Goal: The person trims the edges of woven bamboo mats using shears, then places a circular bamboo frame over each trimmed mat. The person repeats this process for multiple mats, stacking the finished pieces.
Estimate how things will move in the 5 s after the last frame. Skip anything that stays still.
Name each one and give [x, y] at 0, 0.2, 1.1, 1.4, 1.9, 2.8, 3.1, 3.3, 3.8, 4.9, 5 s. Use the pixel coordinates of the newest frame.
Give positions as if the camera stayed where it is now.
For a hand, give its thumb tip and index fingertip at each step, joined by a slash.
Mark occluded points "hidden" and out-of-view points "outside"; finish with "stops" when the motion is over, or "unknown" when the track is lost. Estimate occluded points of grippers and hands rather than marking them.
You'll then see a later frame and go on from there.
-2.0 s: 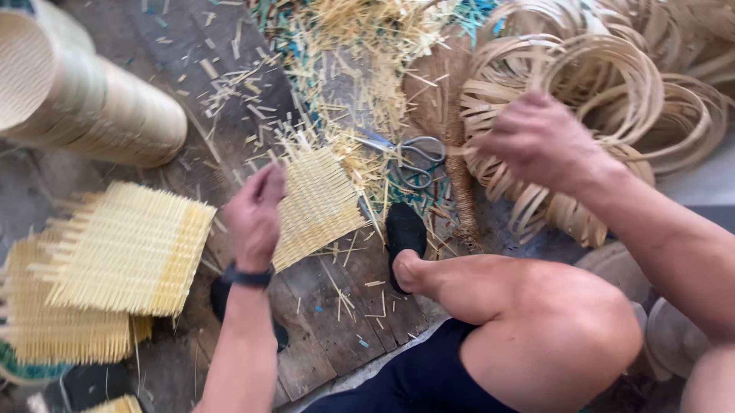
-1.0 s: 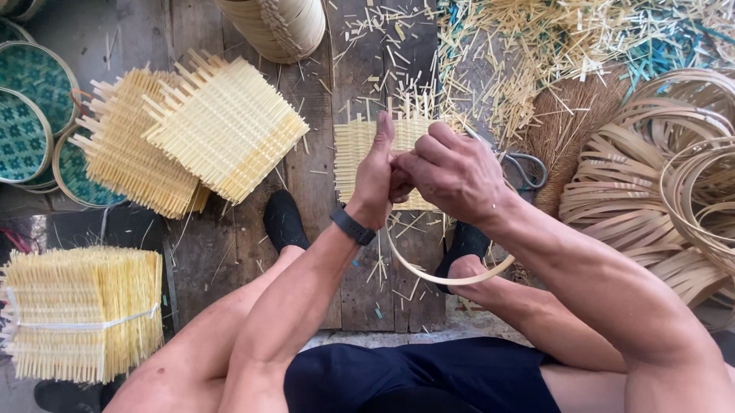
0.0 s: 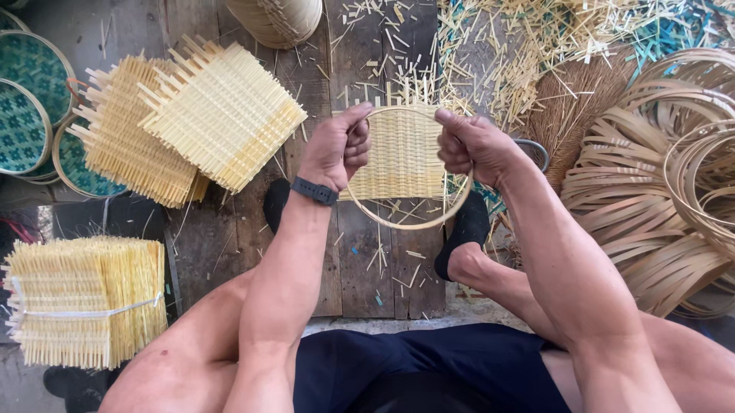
thin bamboo hoop: [408, 168] [399, 143] [381, 163] [381, 163] [382, 162] [387, 160] [387, 157] [389, 160] [389, 161] [383, 153] [384, 154]
woven bamboo mat: [394, 153] [394, 153] [394, 153] [394, 153] [394, 153] [390, 152] [391, 149] [391, 150] [391, 151] [382, 140] [381, 144]
left hand: [364, 105]/[353, 129] [342, 102]/[343, 127] [341, 168]/[336, 159] [341, 167]/[334, 159] [342, 165]/[336, 162] [372, 126]/[369, 113] [377, 120]/[375, 113] [375, 119]/[374, 117] [376, 117]/[375, 120] [336, 116]/[336, 118] [337, 136]/[335, 141]
right hand: [446, 109]/[463, 144] [473, 97]/[464, 136] [420, 158]/[428, 149] [420, 156]/[427, 150] [420, 158]/[427, 152] [388, 195]/[391, 201] [387, 195]/[393, 188] [384, 201]/[386, 212] [391, 201]/[389, 213] [351, 113]/[361, 109] [347, 124]/[360, 119]

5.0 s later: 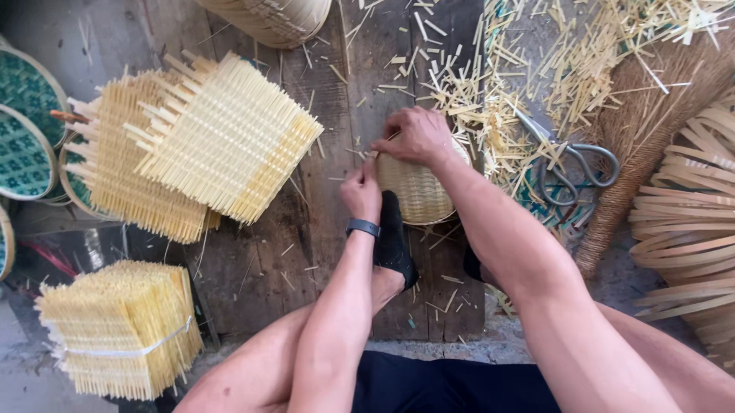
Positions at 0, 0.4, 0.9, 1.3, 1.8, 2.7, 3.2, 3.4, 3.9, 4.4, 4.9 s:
thin bamboo hoop: [420, 178] [426, 186] [432, 188] [423, 187] [434, 178] [441, 183] [441, 191] [444, 193] [438, 193] stops
woven bamboo mat: [416, 184] [426, 187] [458, 154] [444, 152] [477, 168] [474, 216] [454, 240] [447, 243] [399, 176] [391, 201] [391, 173]
round wooden mold: hidden hidden [435, 180] [425, 185] [436, 179] [442, 183] [444, 192] stops
metal shears: [557, 154] [557, 154] [549, 158] [538, 164] [578, 167] [515, 173] [512, 171] [492, 161] [487, 167] stops
left hand: [367, 157]/[364, 159] [401, 163]/[389, 141] [422, 219]/[433, 212] [450, 204]/[400, 170] [450, 207]/[436, 148] [455, 213]/[438, 155] [430, 221]/[459, 166] [424, 221]/[463, 172] [445, 220]/[444, 166] [439, 225]/[459, 174] [450, 219]/[435, 164]
right hand: [376, 151]/[392, 141] [498, 141]/[504, 121] [574, 204]/[590, 184] [548, 206]/[565, 189] [532, 204]/[535, 202] [525, 182]/[544, 171] [526, 183]/[551, 168] [517, 181]/[535, 161] [510, 187]/[537, 164] [516, 179]/[532, 159] [504, 189]/[531, 164]

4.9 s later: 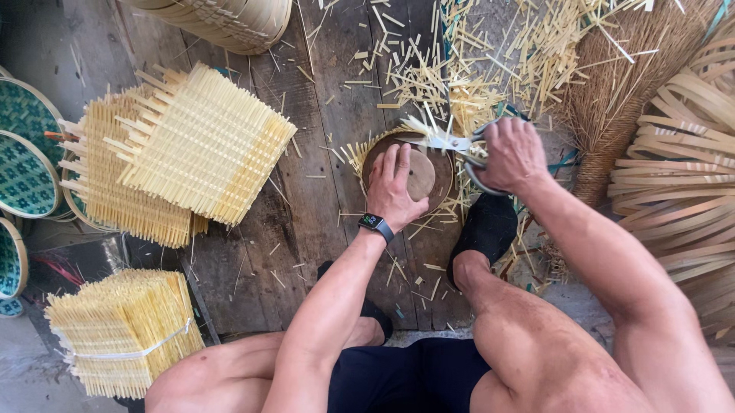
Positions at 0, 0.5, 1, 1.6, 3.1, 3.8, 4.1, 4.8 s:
thin bamboo hoop: [408, 176] [411, 169] [412, 155] [407, 162] [375, 173] [380, 172] [379, 175] [390, 160]
woven bamboo mat: [358, 154] [396, 121] hidden hidden hidden hidden hidden hidden
round wooden mold: [411, 174] [415, 169] [414, 158] [411, 165] [372, 177] [377, 175] [376, 177] [390, 162]
metal shears: [464, 145] [467, 139] [466, 137] [475, 134] [501, 118] stops
left hand: [423, 196]/[401, 141] [426, 196]/[411, 139] [425, 184]/[416, 129] [425, 192]/[424, 139] [366, 129]/[359, 127] [345, 159]/[343, 154] [343, 161]/[339, 156] [362, 181]/[364, 171]
right hand: [477, 162]/[504, 135] [487, 159]/[504, 133] [495, 146]/[502, 131] [482, 157]/[505, 134] [458, 154]/[469, 137] [424, 170]/[432, 167] [427, 164]/[432, 163] [433, 176]/[444, 171]

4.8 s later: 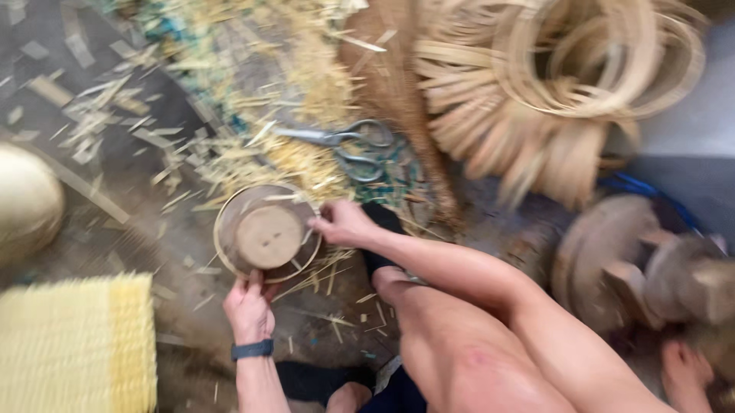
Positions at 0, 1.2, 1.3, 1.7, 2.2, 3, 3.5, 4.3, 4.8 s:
thin bamboo hoop: [268, 232] [254, 211] [260, 193] [110, 220] outside hidden hidden hidden hidden
woven bamboo mat: hidden [254, 211] [260, 193] outside outside hidden hidden hidden hidden
round wooden mold: [269, 234] [377, 147] [376, 151] [371, 155] [373, 153] [295, 230] [304, 230] [303, 224] [303, 220]
woven bamboo mat: [71, 344] [71, 344] [71, 344] [71, 344] [71, 344] [71, 344] [71, 344] [71, 344] [94, 337]
left hand: [257, 265]/[255, 255] [303, 241]/[297, 222] [281, 252]/[280, 230] outside outside [242, 256]/[229, 247] outside [5, 274]/outside [173, 342]/[117, 334]
right hand: [310, 223]/[320, 210] [368, 171]/[369, 124] [368, 174]/[369, 126] [365, 180]/[367, 129] [367, 178]/[369, 127] [309, 217]/[321, 198] [331, 226]/[347, 220] [333, 225]/[345, 226] [336, 224]/[346, 229]

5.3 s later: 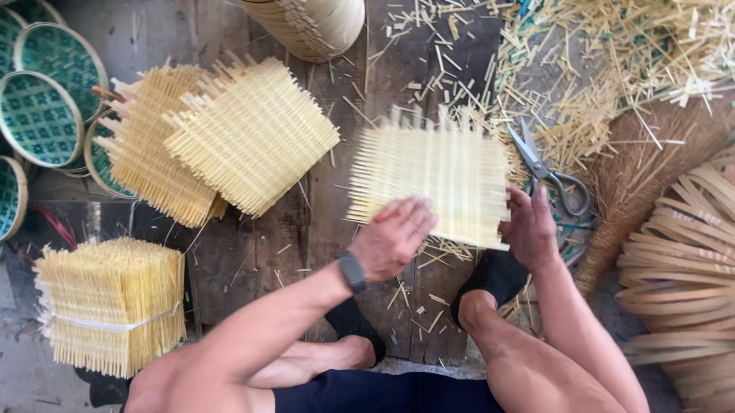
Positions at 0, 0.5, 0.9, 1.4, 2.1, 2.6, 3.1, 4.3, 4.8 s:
thin bamboo hoop: hidden hidden hidden hidden hidden outside outside [660, 180] [503, 261]
left hand: [409, 230]/[426, 211] [397, 194]/[390, 186] [386, 195]/[383, 186] [408, 224]/[411, 225] [415, 226]/[412, 223] [417, 226]/[413, 222] [422, 227]/[417, 227] [431, 219]/[442, 231] [454, 187]/[472, 204]
right hand: [528, 193]/[501, 192] [487, 198]/[493, 185] [479, 195]/[489, 186] [474, 187]/[484, 177] outside outside outside [625, 298]/[605, 271] [482, 238]/[486, 208]

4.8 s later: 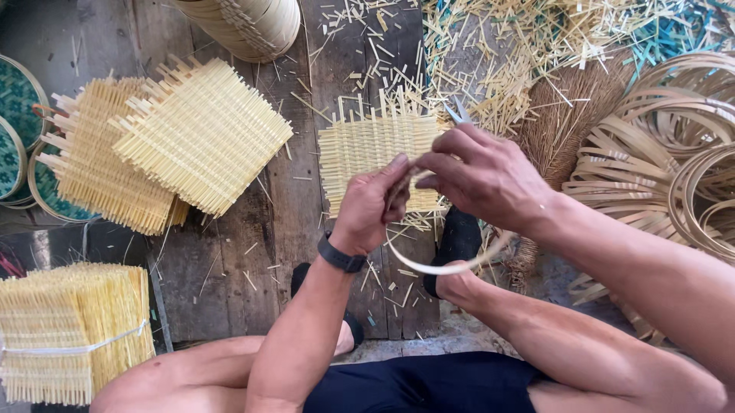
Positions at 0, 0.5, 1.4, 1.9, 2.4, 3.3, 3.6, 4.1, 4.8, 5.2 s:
woven bamboo mat: [377, 161] [377, 161] [377, 161] [377, 161] [377, 161] [377, 161] [377, 161] [388, 140] [381, 153] [405, 115]
thin bamboo hoop: [446, 212] [444, 254] [395, 185] [380, 170] [375, 169] [377, 172] [377, 173] [387, 158] [382, 163] [394, 131]
left hand: [396, 156]/[414, 172] [384, 142]/[405, 193] [348, 137]/[337, 161] [338, 171]/[331, 171] [336, 173]/[331, 170] [337, 168]/[330, 167] [339, 162]/[331, 163] [373, 124]/[374, 124] [374, 119]/[369, 127] [389, 152]/[378, 134]
right hand: [425, 191]/[423, 163] [410, 189]/[404, 175] [444, 144]/[440, 173] [419, 162]/[424, 149] [417, 158]/[423, 150] [416, 160]/[421, 156] [411, 163]/[420, 146] [373, 200]/[360, 161] [389, 110]/[397, 112] [511, 135]/[524, 133]

